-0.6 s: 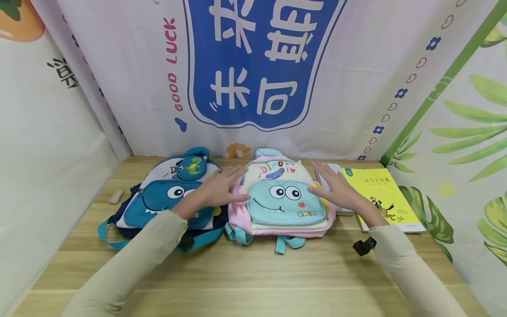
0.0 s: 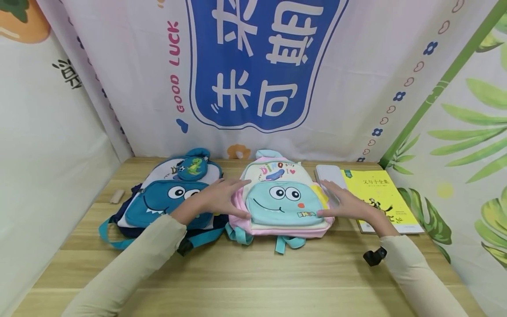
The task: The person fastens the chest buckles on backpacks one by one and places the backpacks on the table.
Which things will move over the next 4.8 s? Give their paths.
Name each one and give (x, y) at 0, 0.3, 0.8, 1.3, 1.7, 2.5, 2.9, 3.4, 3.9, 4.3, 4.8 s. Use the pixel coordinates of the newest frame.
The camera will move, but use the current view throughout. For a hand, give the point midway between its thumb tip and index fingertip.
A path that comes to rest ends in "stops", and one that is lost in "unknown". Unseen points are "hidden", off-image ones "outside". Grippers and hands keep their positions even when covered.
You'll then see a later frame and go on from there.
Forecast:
pink and mint dinosaur backpack: (280, 200) (280, 200) (280, 199) (281, 196) (282, 194) (287, 190) (294, 188) (297, 184) (298, 181) (298, 180) (287, 180)
left hand: (244, 197) (242, 202) (243, 207) (243, 210) (243, 210) (252, 211) (259, 210) (265, 210) (271, 210) (281, 211) (275, 207)
right hand: (312, 195) (313, 203) (312, 209) (314, 203) (315, 192) (317, 176) (318, 168) (310, 156) (300, 151) (289, 149) (268, 149)

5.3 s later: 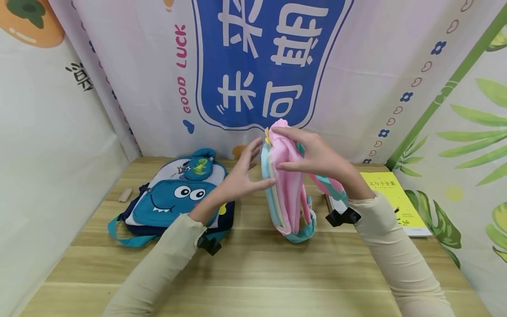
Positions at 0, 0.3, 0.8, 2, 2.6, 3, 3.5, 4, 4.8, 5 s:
pink and mint dinosaur backpack: (287, 181) (286, 181) (285, 181) (274, 180) (269, 182) (265, 182) (262, 185) (267, 189) (275, 196) (277, 198)
left hand: (262, 158) (264, 143) (268, 143) (249, 146) (241, 147) (235, 150) (229, 156) (229, 166) (233, 187) (235, 191)
right hand: (268, 148) (269, 149) (271, 149) (291, 185) (286, 205) (281, 206) (281, 207) (286, 210) (297, 214) (301, 215)

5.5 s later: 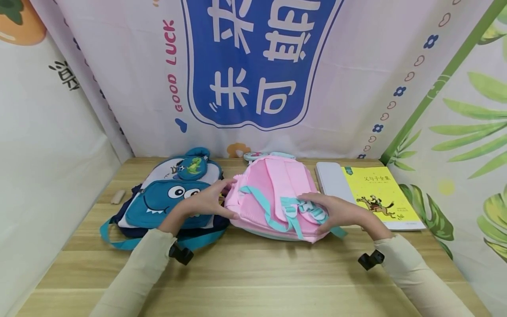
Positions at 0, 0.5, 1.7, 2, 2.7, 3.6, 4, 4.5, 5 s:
left hand: (233, 196) (237, 204) (238, 211) (242, 204) (283, 200) (292, 205) (292, 205) (292, 203) (290, 200)

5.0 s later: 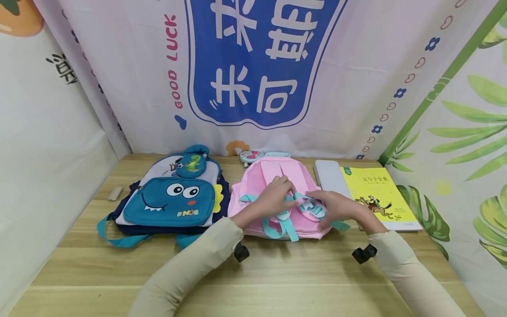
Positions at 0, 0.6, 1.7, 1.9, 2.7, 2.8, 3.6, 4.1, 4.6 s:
left hand: (289, 200) (288, 196) (281, 198) (279, 199) (268, 204) stops

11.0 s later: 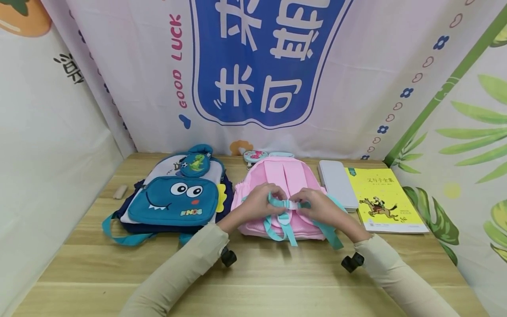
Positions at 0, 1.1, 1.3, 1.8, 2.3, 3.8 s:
left hand: (278, 204) (269, 191) (262, 186) (232, 179) (190, 177) (145, 199)
right hand: (286, 205) (284, 198) (281, 194) (261, 185) (228, 179) (210, 209)

